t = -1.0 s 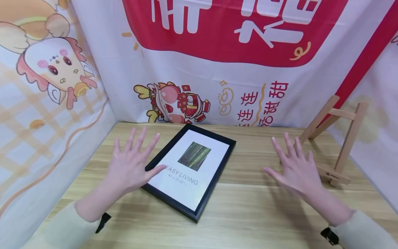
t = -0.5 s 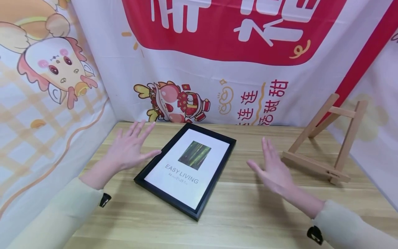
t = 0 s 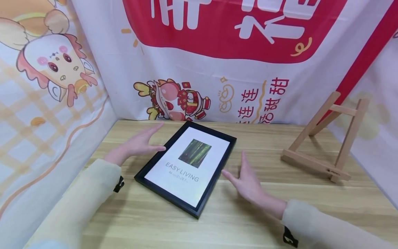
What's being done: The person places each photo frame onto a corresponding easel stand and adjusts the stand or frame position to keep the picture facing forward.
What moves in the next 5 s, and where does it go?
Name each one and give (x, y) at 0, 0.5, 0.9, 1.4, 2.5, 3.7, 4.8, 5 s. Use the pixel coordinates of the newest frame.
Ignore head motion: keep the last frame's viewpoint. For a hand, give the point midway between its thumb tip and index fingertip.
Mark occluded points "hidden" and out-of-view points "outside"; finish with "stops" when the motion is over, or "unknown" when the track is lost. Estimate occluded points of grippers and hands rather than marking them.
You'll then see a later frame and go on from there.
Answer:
black photo frame with EASY LIVING print: (188, 165) (188, 165) (188, 165) (190, 166) (215, 141) (290, 123) (345, 107) (347, 109)
left hand: (162, 135) (163, 145) (164, 146) (164, 148) (179, 131) (242, 124) (285, 110) (287, 112)
right hand: (230, 159) (218, 167) (217, 167) (219, 166) (248, 141) (327, 130) (396, 120) outside

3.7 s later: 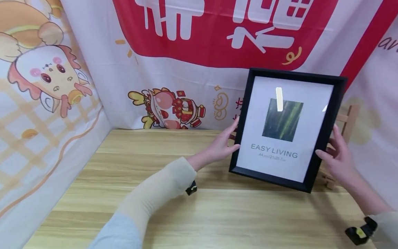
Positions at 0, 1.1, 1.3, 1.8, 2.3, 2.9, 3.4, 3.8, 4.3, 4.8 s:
black photo frame with EASY LIVING print: (283, 129) (335, 112) (338, 115) (341, 118) (341, 118) (339, 119) (340, 119) (339, 119) (340, 118) (323, 117)
wooden easel stand: (333, 152) (333, 152) (333, 152) (333, 152) (333, 152) (333, 152) (333, 152) (333, 152) (316, 171) (303, 169)
left hand: (236, 131) (278, 117) (280, 118) (284, 119) (286, 118) (286, 119) (280, 128) (279, 146) (277, 147) (265, 146)
right hand: (319, 136) (386, 125) (389, 127) (388, 136) (385, 130) (381, 130) (378, 138) (366, 164) (349, 166) (334, 163)

